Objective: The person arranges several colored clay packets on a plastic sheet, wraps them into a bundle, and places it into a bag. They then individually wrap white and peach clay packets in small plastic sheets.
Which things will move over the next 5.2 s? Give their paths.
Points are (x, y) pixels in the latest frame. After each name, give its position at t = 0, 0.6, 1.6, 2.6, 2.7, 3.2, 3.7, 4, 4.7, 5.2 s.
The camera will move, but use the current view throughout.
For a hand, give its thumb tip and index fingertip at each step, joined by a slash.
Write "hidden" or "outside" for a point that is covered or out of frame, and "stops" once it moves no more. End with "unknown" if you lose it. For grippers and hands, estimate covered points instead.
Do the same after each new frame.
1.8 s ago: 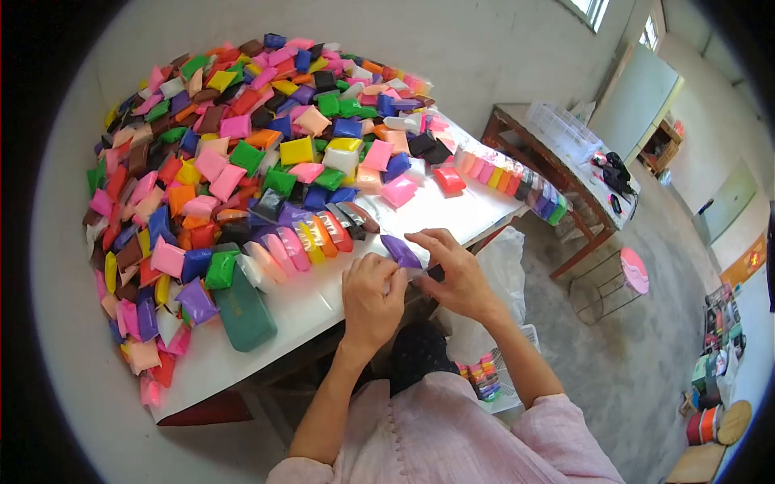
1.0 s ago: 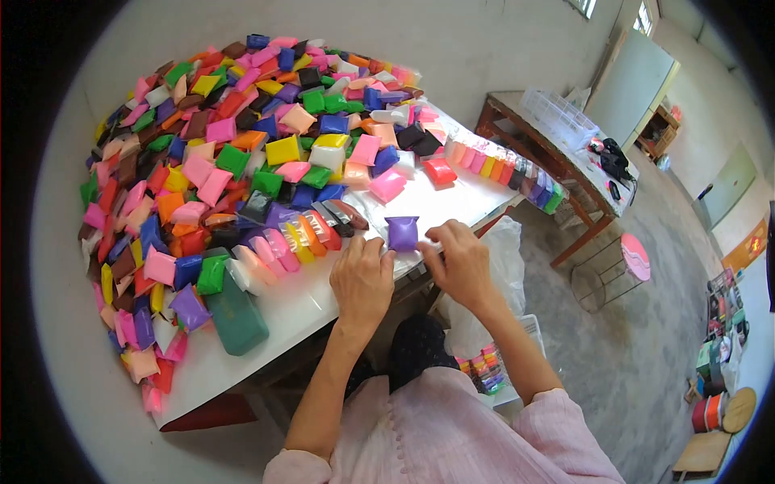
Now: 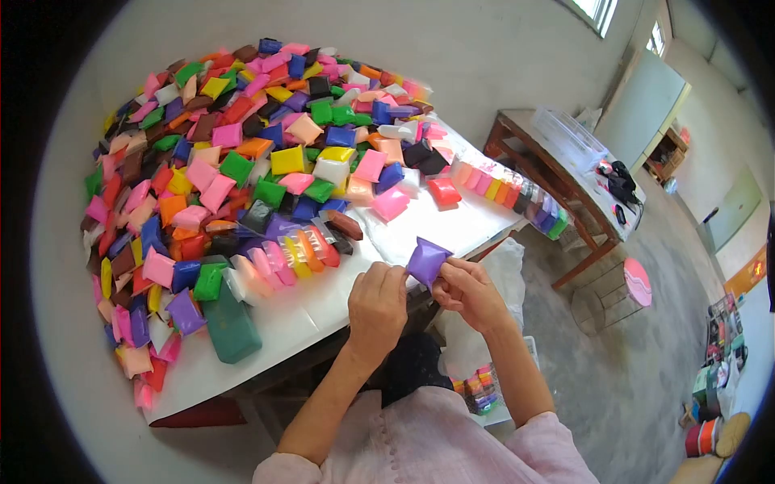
purple clay packet: (427, 261) (388, 217) (364, 221) stops
blue clay packet: (389, 177) (389, 177) (389, 177) (389, 177) (389, 177) (389, 177) (389, 177) (389, 177) (389, 177) (409, 168)
left hand: (405, 278)/(402, 271) (337, 198)/(327, 201) (361, 242)/(363, 196) (386, 287)/(396, 269) (384, 291)/(391, 278) (382, 287)/(387, 274) (383, 281)/(386, 275) (384, 282)/(386, 276) stops
right hand: (442, 267)/(425, 270) (388, 235)/(386, 204) (367, 241)/(364, 206) (379, 253)/(379, 210) (387, 257)/(385, 215) (396, 214)/(397, 193) (399, 222)/(404, 206) (397, 232)/(401, 226) (403, 203)/(405, 199) (413, 168)/(422, 159)

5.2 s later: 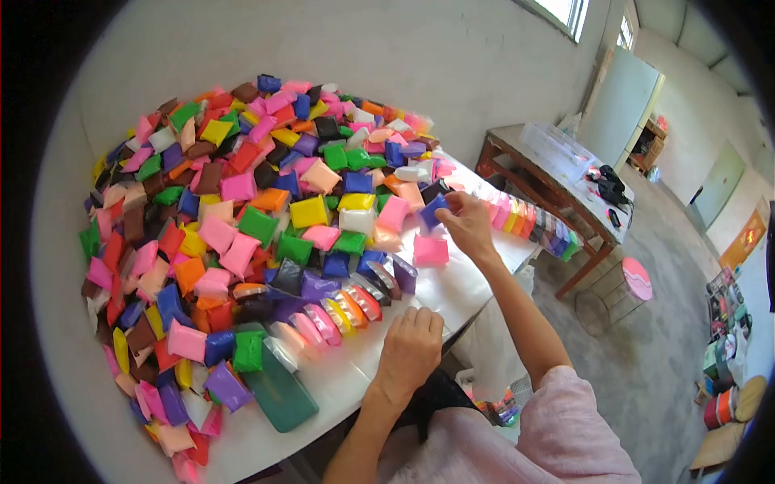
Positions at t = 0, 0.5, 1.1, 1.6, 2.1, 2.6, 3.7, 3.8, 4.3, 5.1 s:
blue clay packet: (434, 212) (451, 297) (452, 298) (458, 305) (471, 313) (463, 281) (430, 256) (422, 259) (425, 257) (413, 267)
left hand: (432, 332)/(431, 329) (437, 329)/(429, 317) (445, 318)/(438, 317) (445, 328)/(442, 330) (453, 338)/(453, 332) (431, 329)/(426, 317) (384, 264)/(406, 234) (390, 271)/(413, 243) (404, 275)/(408, 263) (404, 281)/(403, 243)
right hand: (438, 212)/(443, 201) (469, 322)/(474, 310) (465, 316)/(472, 313) (470, 325)/(480, 324) (481, 323)/(477, 321) (463, 299)/(456, 260) (424, 281)/(423, 255) (418, 285)/(413, 260) (416, 272)/(434, 255) (419, 287)/(424, 269)

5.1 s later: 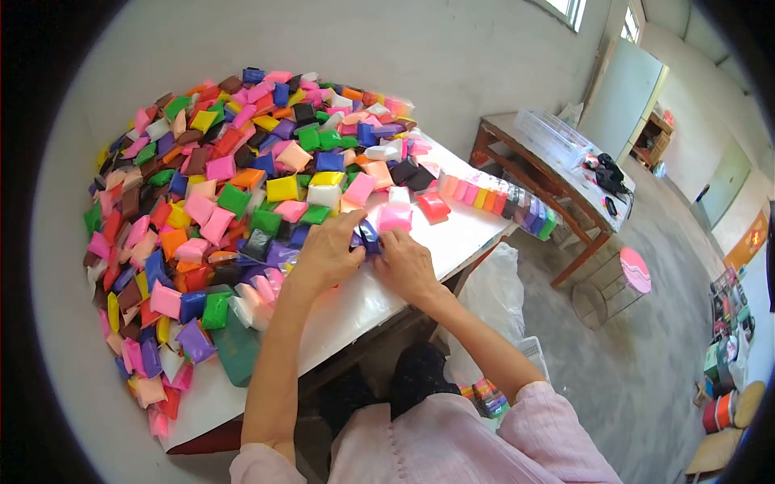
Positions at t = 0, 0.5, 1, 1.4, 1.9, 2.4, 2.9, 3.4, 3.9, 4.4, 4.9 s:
green clay packet: (329, 140) (329, 140) (329, 140) (327, 139) (395, 182) (403, 275) (407, 275) (410, 284) (407, 306) (410, 315) (416, 328)
left hand: (357, 248)/(359, 213) (365, 256)/(358, 207) (388, 308)/(389, 301) (392, 304)/(389, 299) (389, 304)/(384, 298) (401, 299)/(389, 293) (398, 298)/(393, 298) (396, 309)/(391, 303) (413, 325)/(408, 305) (411, 327)/(408, 317) (418, 340)/(419, 330)
right hand: (377, 257)/(382, 240) (377, 256)/(381, 224) (364, 178)/(363, 173) (336, 142)/(344, 134) (409, 185)/(414, 192) (420, 287)/(425, 276) (422, 293)/(428, 292) (419, 304)/(427, 304) (422, 308)/(444, 274) (405, 323)/(409, 316) (407, 319)/(423, 318)

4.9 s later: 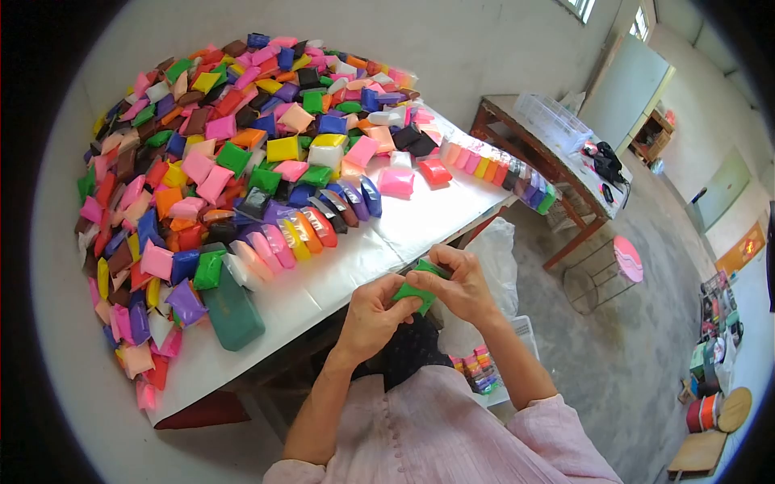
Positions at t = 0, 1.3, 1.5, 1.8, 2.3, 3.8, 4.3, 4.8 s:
green clay packet: (418, 288) (423, 258) (420, 253) (420, 248) (395, 186) (382, 191) stops
large white plastic bag: (494, 266) (494, 266) (494, 266) (494, 266) (494, 266) (494, 266) (499, 286) (503, 279)
left hand: (419, 300)/(420, 291) (419, 272)/(423, 264) (417, 265)/(421, 257) (416, 256)/(420, 247) (354, 259)/(352, 260) (471, 344)/(466, 311) (447, 317)/(441, 318) (437, 341)/(435, 349)
right hand: (409, 277)/(425, 278) (429, 264)/(429, 253) (427, 260)/(426, 246) (427, 254)/(425, 246) (394, 194)/(403, 182) (511, 316)/(509, 312) (473, 361)/(468, 353) (481, 303)/(480, 303)

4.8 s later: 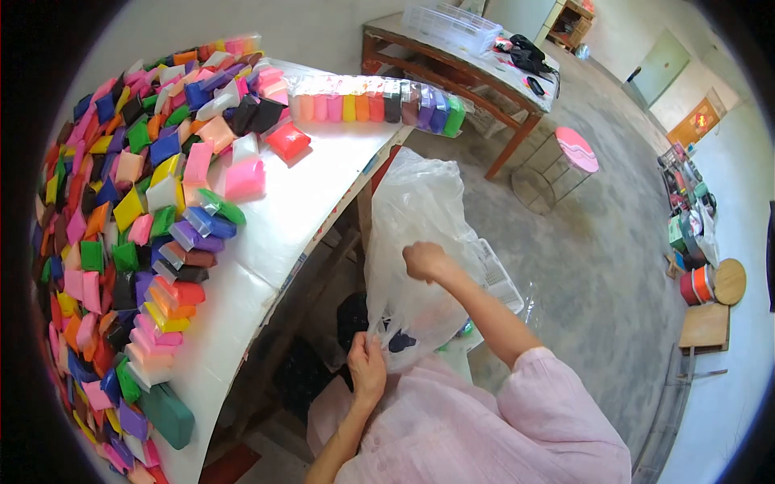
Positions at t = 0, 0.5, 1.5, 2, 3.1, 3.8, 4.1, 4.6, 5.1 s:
large white plastic bag: (418, 248) (414, 236) (440, 259) (441, 260) (439, 260) (431, 300) stops
clear plastic sheet: hidden hidden hidden hidden (483, 185) (411, 257) (391, 279) (361, 295) (356, 319)
left hand: (374, 336)/(376, 342) (373, 332)/(377, 336) (417, 283)/(392, 259) (399, 299)/(388, 288) (401, 312)/(397, 286) (337, 294)/(313, 288) (318, 342)/(287, 333) (290, 364)/(285, 382) (300, 375)/(301, 380)
right hand: (413, 266)/(414, 264) (411, 242)/(411, 241) (426, 325)/(416, 307) (423, 275)/(436, 261) (502, 190)/(493, 194) (552, 205)/(540, 219) (543, 213)/(530, 231) (493, 230)/(461, 227) (423, 275)/(408, 277)

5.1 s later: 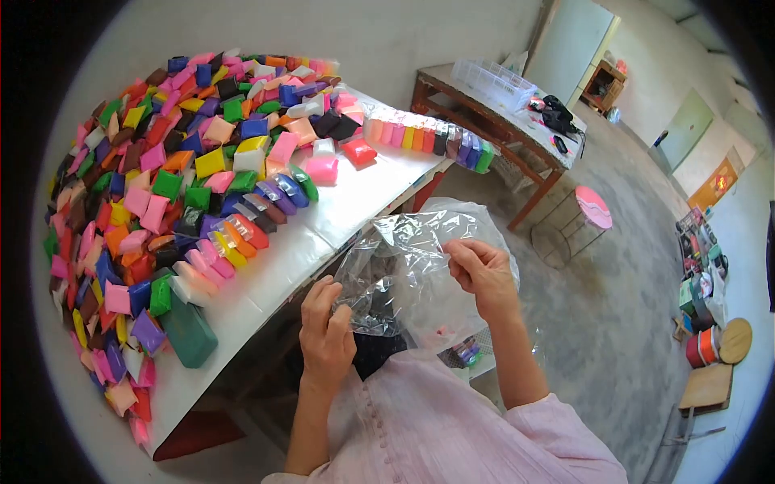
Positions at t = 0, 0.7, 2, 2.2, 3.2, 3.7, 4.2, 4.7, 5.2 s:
clear plastic sheet: (400, 269) (401, 277) (419, 317) (428, 312) (435, 273) (390, 311) (386, 303) (398, 310) (408, 317)
left hand: (341, 313)/(345, 309) (415, 331)/(406, 308) (364, 348)/(368, 342) (402, 372)/(405, 363) (392, 276)/(385, 254) (360, 299)/(344, 267) (355, 272)/(333, 256) (332, 278)/(323, 272) (357, 302)/(316, 276)
right hand: (452, 245)/(441, 249) (447, 252)/(440, 260) (460, 272)/(466, 245) (470, 253)/(474, 228) (483, 249)/(477, 226) (434, 330)/(457, 301) (404, 350)/(414, 350) (477, 310)/(478, 306) (498, 304)/(495, 294)

